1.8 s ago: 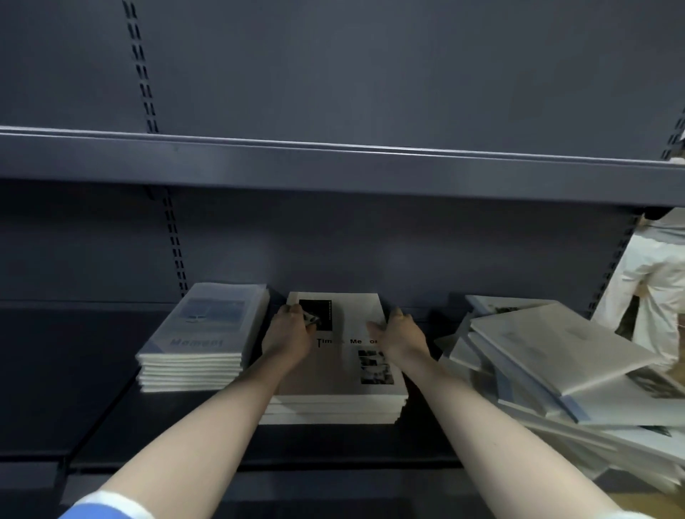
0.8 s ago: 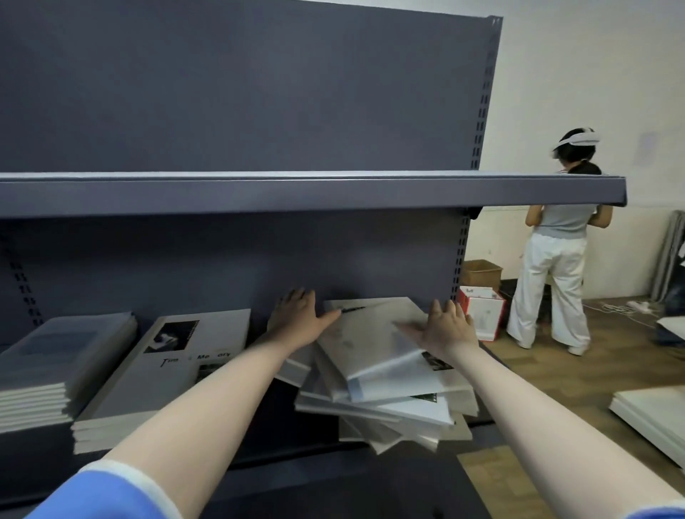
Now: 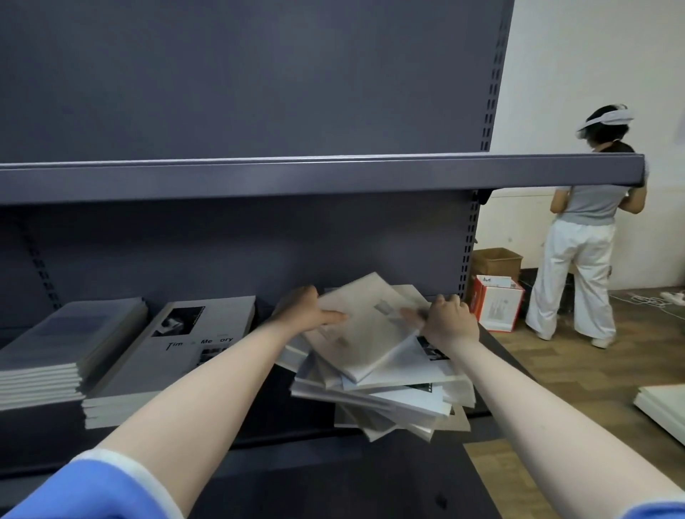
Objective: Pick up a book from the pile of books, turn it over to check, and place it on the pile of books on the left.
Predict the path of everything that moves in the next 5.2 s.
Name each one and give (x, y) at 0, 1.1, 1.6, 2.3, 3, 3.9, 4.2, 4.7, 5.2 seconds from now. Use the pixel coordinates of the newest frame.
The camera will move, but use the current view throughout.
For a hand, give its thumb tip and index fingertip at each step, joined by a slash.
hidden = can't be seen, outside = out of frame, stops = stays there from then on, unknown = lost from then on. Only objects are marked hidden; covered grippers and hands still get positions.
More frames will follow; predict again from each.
small notebook with blue cloud cover: (364, 324) (136, 311) (98, 316) (40, 296) (47, 301) (47, 329) (52, 347) (62, 337) (75, 330)
left hand: (347, 315)/(318, 307) (117, 299)/(106, 306) (86, 316)/(83, 322) (88, 266)/(60, 234) (33, 287)/(34, 244) (26, 328)/(27, 308) (37, 346)/(36, 327) (35, 330)/(44, 328) (47, 322)/(54, 327)
right hand: (404, 306)/(440, 301) (176, 317)/(216, 329) (128, 335)/(149, 325) (83, 324)/(85, 290) (38, 336)/(88, 289) (58, 347)/(102, 319) (76, 350)/(111, 337) (89, 331)/(128, 324) (98, 324)/(133, 317)

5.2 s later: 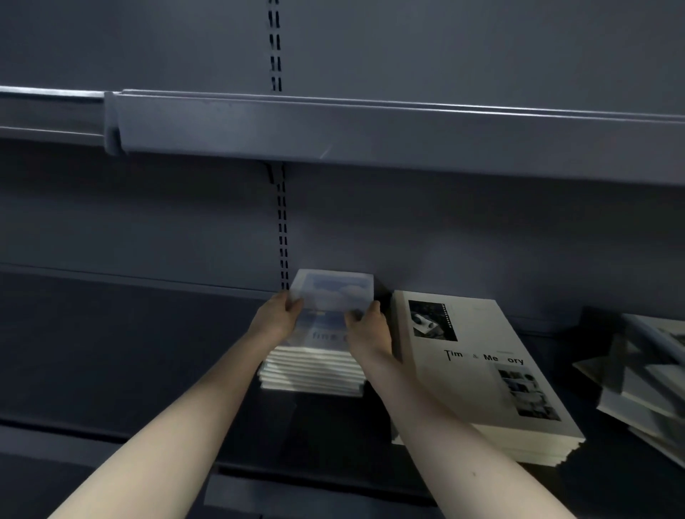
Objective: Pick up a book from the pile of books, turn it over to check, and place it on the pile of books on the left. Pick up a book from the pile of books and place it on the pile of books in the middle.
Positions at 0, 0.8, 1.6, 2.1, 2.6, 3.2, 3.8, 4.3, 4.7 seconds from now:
large white Time Memory notebook: (660, 339) (660, 339) (660, 339) (638, 367) (654, 366) (618, 346) (490, 337) (459, 359) (454, 361)
left hand: (300, 296)/(295, 300) (357, 307)/(313, 271) outside/(651, 330) outside outside outside/(673, 380) (530, 375)/(487, 346) (468, 381)/(420, 346) (458, 375)/(420, 362)
right hand: (351, 309)/(371, 304) (423, 322)/(453, 287) outside outside outside outside (579, 378)/(620, 341) (507, 388)/(549, 371) (497, 381)/(531, 375)

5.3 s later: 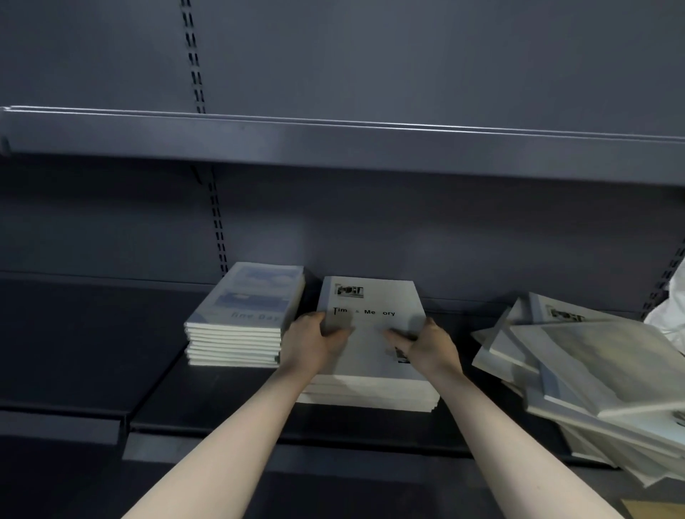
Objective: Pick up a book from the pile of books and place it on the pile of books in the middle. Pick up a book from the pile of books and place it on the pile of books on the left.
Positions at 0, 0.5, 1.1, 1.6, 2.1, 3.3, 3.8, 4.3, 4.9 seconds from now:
small notebook with blue and yellow painting cover: (608, 365) (608, 365) (608, 365) (608, 365) (608, 365) (589, 371) (558, 342) (363, 300) (253, 298)
left hand: (354, 326)/(337, 321) (353, 321)/(335, 312) (344, 323)/(330, 319) (372, 311)/(343, 299) (486, 316)/(444, 286) (572, 347)/(539, 349) (521, 306)/(501, 319) (323, 276)/(311, 293) (224, 292)/(214, 304)
right hand: (381, 328)/(413, 328) (384, 324)/(417, 323) (390, 325)/(424, 320) (442, 309)/(461, 295) (576, 329)/(596, 318) (638, 355)/outside (573, 329)/(601, 332) (379, 292)/(406, 285) (277, 291)/(302, 290)

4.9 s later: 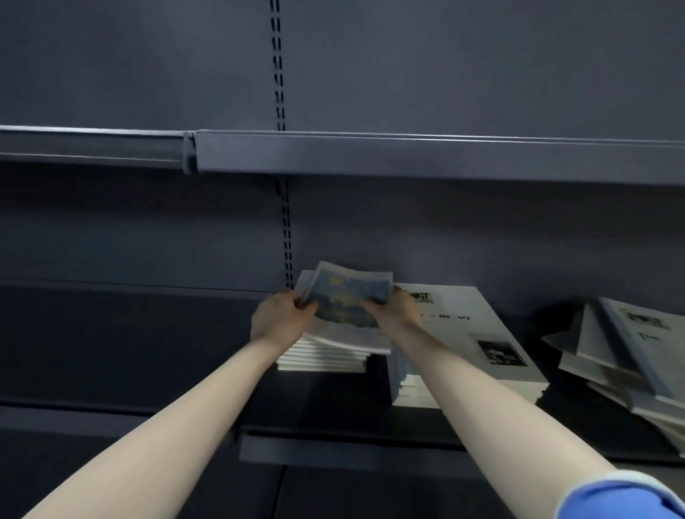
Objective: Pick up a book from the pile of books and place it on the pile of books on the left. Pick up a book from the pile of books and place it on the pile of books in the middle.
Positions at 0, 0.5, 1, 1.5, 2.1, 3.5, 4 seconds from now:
small notebook with blue and yellow painting cover: (346, 305) (331, 307) (331, 301) (331, 301) (332, 300) (322, 297) (322, 297)
large white Time Memory notebook: (655, 346) (655, 346) (655, 346) (655, 346) (655, 346) (655, 346) (671, 373)
left hand: (315, 299)/(305, 311) (298, 304)/(290, 301) (302, 294)/(297, 287) (311, 294)/(303, 285) (319, 290)/(305, 287) (651, 322)/(580, 292) outside/(602, 335)
right hand: (360, 298)/(380, 296) (347, 297)/(365, 297) (344, 290)/(363, 289) (345, 291)/(358, 296) (366, 283)/(381, 286) outside outside

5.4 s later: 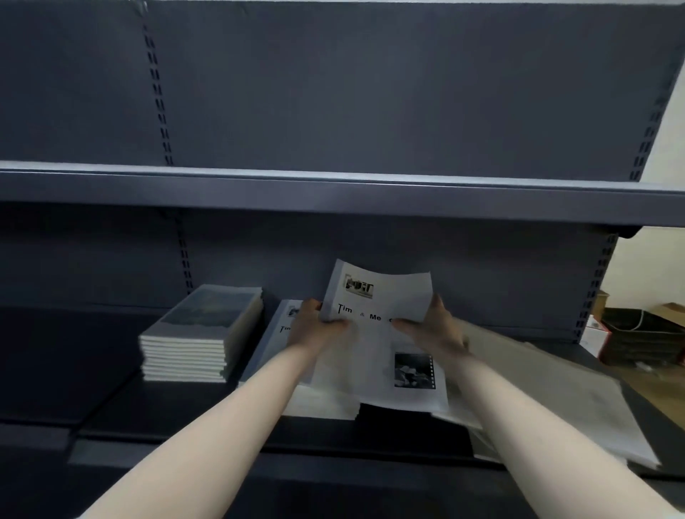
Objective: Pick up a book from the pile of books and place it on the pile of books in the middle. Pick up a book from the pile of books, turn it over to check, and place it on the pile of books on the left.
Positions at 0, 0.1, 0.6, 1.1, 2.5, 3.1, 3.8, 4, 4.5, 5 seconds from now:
large white Time Memory notebook: (379, 336) (358, 338) (311, 349) (311, 350) (306, 336) (324, 345) stops
small notebook with moonlit painting cover and white back: (567, 391) (567, 391) (567, 391) (567, 391) (567, 391) (567, 391) (567, 391) (567, 391) (541, 390) (534, 394)
left hand: (354, 320)/(333, 309) (330, 324)/(313, 310) (284, 341)/(271, 330) (284, 333)/(270, 334) (283, 328)/(272, 324) (314, 321)/(298, 307) (450, 333)/(421, 311) (492, 353)/(458, 308) (512, 375)/(480, 325) (494, 362)/(464, 351)
right hand: (393, 321)/(422, 299) (372, 323)/(402, 301) (329, 335)/(365, 315) (333, 331)/(364, 331) (343, 319)/(364, 318) (377, 317)/(395, 311) (512, 348)/(528, 342) (560, 363)/(574, 362) (580, 375)/(607, 385) (557, 357)/(579, 365)

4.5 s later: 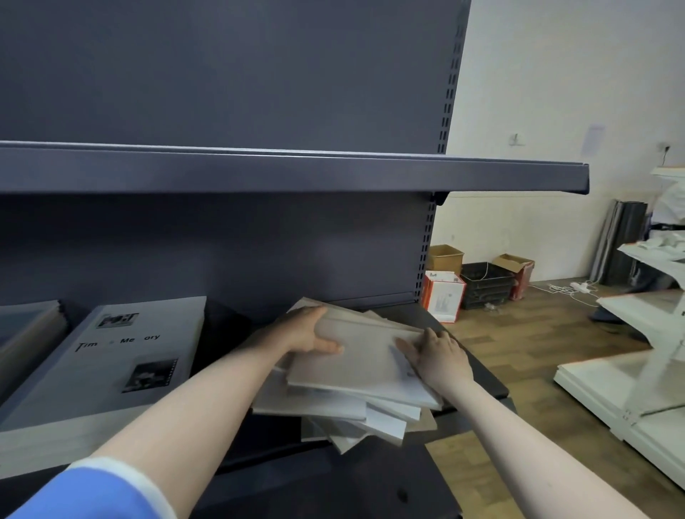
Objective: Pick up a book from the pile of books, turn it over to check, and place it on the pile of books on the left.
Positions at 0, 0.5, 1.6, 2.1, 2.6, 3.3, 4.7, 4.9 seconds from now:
small notebook with moonlit painting cover and white back: (361, 358) (352, 364) (33, 368) outside outside outside outside outside
left hand: (343, 347)/(321, 303) (325, 339)/(299, 333) (9, 327)/outside outside outside outside outside outside
right hand: (398, 335)/(424, 337) (379, 322)/(403, 324) (144, 342)/(159, 359) (98, 385)/(106, 387) (135, 460)/(90, 447) (50, 515)/(59, 448) outside outside

